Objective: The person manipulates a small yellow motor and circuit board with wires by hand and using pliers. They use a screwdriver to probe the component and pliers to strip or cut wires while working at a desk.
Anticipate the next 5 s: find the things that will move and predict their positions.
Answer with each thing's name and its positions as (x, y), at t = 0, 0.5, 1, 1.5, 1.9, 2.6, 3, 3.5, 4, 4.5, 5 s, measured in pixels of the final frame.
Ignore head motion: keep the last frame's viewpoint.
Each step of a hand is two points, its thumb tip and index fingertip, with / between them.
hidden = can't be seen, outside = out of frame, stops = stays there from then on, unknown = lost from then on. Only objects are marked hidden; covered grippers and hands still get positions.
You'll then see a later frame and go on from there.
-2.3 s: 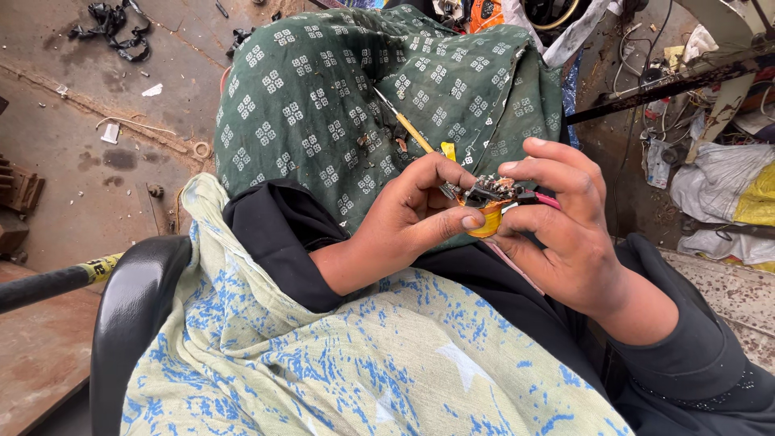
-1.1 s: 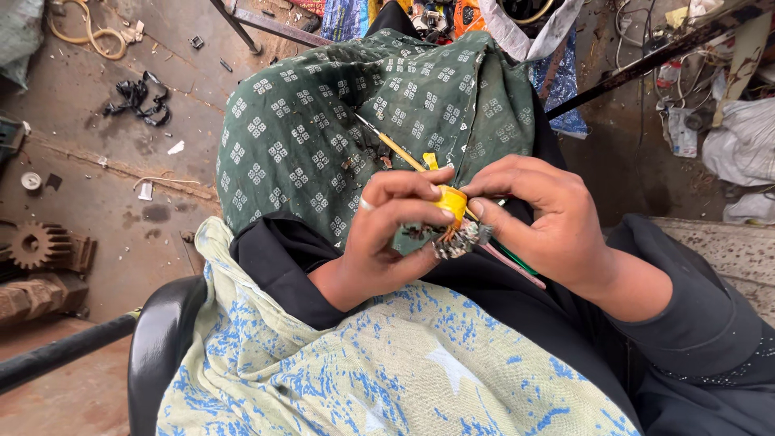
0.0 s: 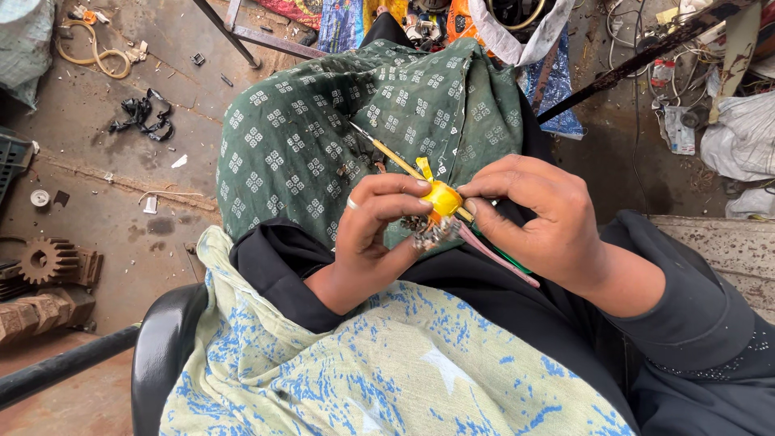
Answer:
small yellow-taped coil component: (441, 211) (449, 223) (425, 197) (411, 184) (390, 166) (412, 179) (418, 183) (423, 201) (418, 206) (420, 188) (390, 168)
pliers with pink and red handles: (487, 235) (487, 235) (487, 235) (487, 235) (452, 220) (466, 214) (468, 220) (473, 230) (477, 228) (483, 216) (479, 189)
left hand: (430, 234)/(423, 207) (438, 241)/(445, 234) (422, 223)/(410, 183) (418, 208)/(401, 161) (398, 192)/(384, 153) (421, 203)/(407, 169) (423, 210)/(410, 177) (432, 228)/(411, 202) (430, 233)/(409, 208) (424, 213)/(410, 176) (398, 189)/(385, 144)
right hand: (475, 201)/(470, 189) (474, 205)/(474, 195) (468, 205)/(465, 191) (474, 210)/(461, 190) (490, 217)/(476, 190) (467, 234)/(479, 188) (483, 251)/(467, 182) (445, 280)/(461, 175) (455, 257)/(464, 199) (462, 252)/(472, 209) (483, 207)/(485, 165)

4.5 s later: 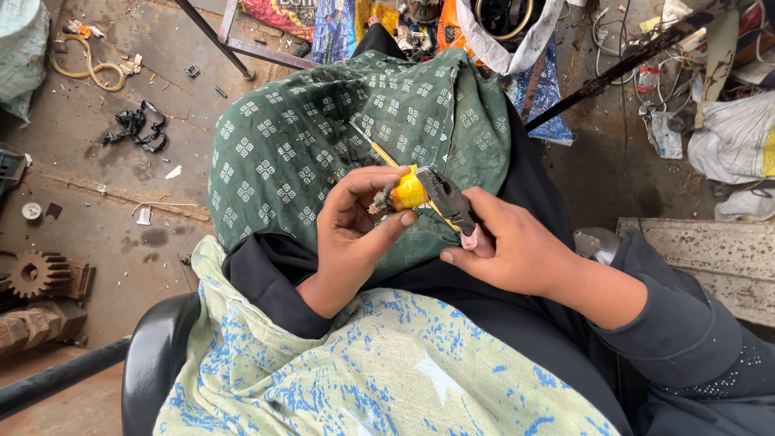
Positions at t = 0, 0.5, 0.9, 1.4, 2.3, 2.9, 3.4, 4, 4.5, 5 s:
small yellow-taped coil component: (403, 193) (375, 173) (369, 178) (394, 201) (401, 202) (403, 198) (414, 204) (400, 199) (409, 208) (408, 212)
pliers with pink and red handles: (464, 219) (458, 194) (437, 198) stops
left hand: (408, 217)/(394, 181) (382, 194)/(369, 150) (376, 193)/(364, 166) (408, 225)/(384, 189) (398, 226)/(388, 202) (392, 229)/(396, 198) (400, 234)/(403, 198) (395, 210)/(403, 178) (403, 217)/(421, 188) (409, 222)/(421, 189)
right hand: (448, 255)/(457, 213) (469, 210)/(469, 169) (438, 246)/(441, 214) (442, 201)/(431, 184) (427, 188)/(428, 181) (426, 194)/(410, 172) (428, 193)/(422, 183) (439, 196)/(431, 181) (444, 219)/(431, 207) (435, 226)/(429, 217)

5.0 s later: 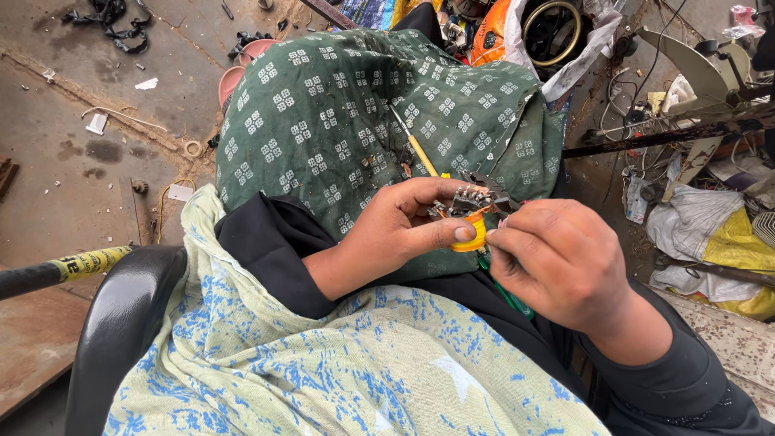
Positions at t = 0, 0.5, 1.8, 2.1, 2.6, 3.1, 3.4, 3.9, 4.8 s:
small yellow-taped coil component: (467, 220) (468, 208) (480, 203) (468, 206) (464, 206) (465, 215) (465, 215) (456, 199) (459, 208)
left hand: (467, 230)/(482, 199) (462, 215)/(474, 190) (444, 236)/(479, 223) (465, 218)/(472, 175) (460, 219)/(463, 179) (461, 230)/(467, 190) (461, 229)/(467, 189) (452, 215)/(453, 175) (454, 219)/(457, 183)
right hand: (493, 242)/(497, 233) (490, 238)/(494, 234) (505, 198)/(514, 192) (492, 198)/(500, 194) (493, 205)/(496, 193) (485, 212)/(493, 203) (496, 209)/(496, 193) (457, 235)/(483, 160) (484, 203)/(487, 193)

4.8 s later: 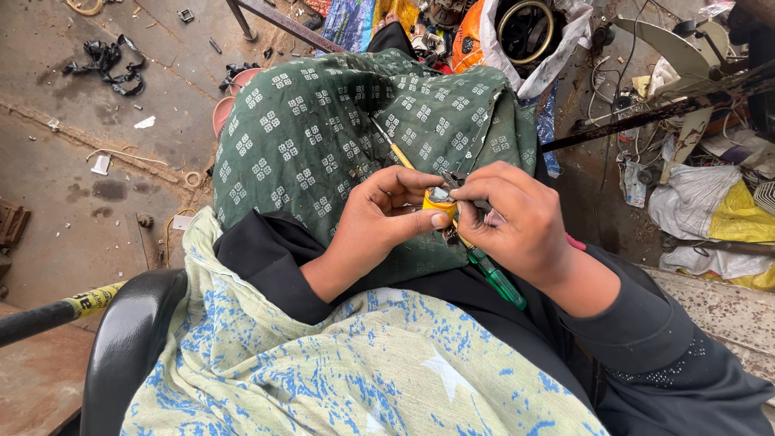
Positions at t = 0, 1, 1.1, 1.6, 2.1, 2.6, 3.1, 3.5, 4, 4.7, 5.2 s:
small yellow-taped coil component: (441, 208) (442, 210) (444, 210) (446, 210) (441, 198) (435, 192) (430, 190) (432, 194) (428, 191) (434, 202) (433, 203)
left hand: (437, 219)/(438, 184) (443, 224)/(435, 192) (444, 225)/(437, 192) (440, 221)/(443, 185) (436, 207)/(443, 168) (432, 200)/(441, 165) (445, 218)/(437, 172) (431, 204)/(447, 178) (433, 204)/(448, 167) (449, 228)/(437, 178) (449, 227)/(436, 182)
right hand: (463, 201)/(463, 191) (462, 204)/(472, 200) (464, 203)/(471, 197) (473, 200)/(473, 189) (464, 202)/(464, 182) (479, 178)/(474, 171) (466, 198)/(464, 192) (555, 137)/(549, 134) (510, 169)/(503, 164) (477, 189)/(476, 167) (466, 205)/(461, 192)

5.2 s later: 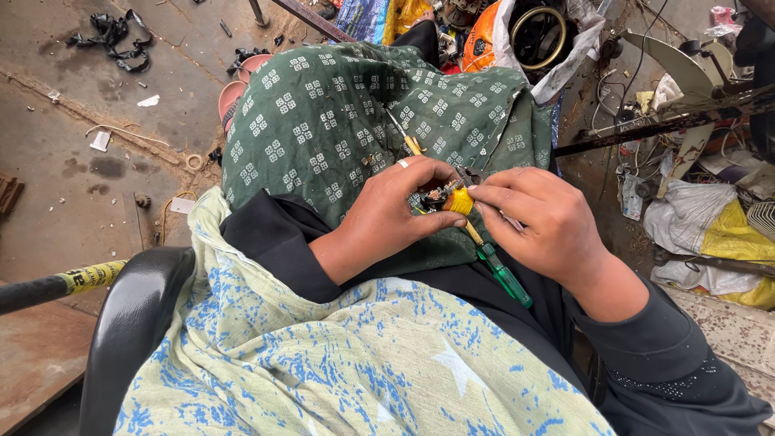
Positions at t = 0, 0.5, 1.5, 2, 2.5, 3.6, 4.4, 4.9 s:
left hand: (463, 225)/(454, 179) (456, 221)/(456, 184) (459, 230)/(459, 188) (461, 231)/(459, 187) (458, 234)/(460, 191) (462, 230)/(468, 189) (459, 219)/(460, 184) (460, 215)/(471, 178)
right hand: (482, 204)/(478, 190) (472, 209)/(478, 198) (476, 209)/(487, 200) (490, 213)/(491, 196) (475, 214)/(488, 203) (485, 200)/(492, 191) (480, 204)/(484, 196) (487, 203)/(488, 197)

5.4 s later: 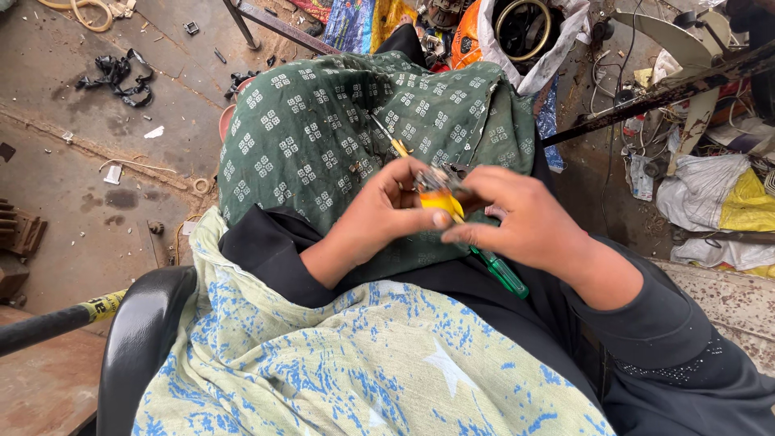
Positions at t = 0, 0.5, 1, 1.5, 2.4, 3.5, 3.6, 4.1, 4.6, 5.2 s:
small yellow-taped coil component: (440, 199) (436, 224) (428, 239) (436, 217) (439, 212) (395, 163) (384, 156) (367, 129) (359, 124) (344, 120)
screwdriver with yellow shaft and green handle: (452, 212) (452, 212) (452, 212) (452, 212) (452, 212) (455, 199) (455, 194) (498, 144) (468, 182) (453, 203)
left hand: (439, 217)/(438, 182) (442, 253)/(447, 217) (434, 267)/(441, 230) (436, 235)/(444, 188) (447, 232)/(448, 233) (406, 174)/(422, 147) (398, 171)/(414, 141) (361, 136)/(384, 105) (338, 124)/(373, 95) (318, 111)/(359, 96)
right hand: (452, 233)/(462, 198) (456, 247)/(470, 247) (453, 252)/(469, 264) (449, 244)/(457, 220) (458, 237)/(462, 236) (493, 247)/(490, 218) (502, 242)/(494, 217) (544, 259)/(536, 229) (530, 275)/(522, 240) (523, 287)/(518, 237)

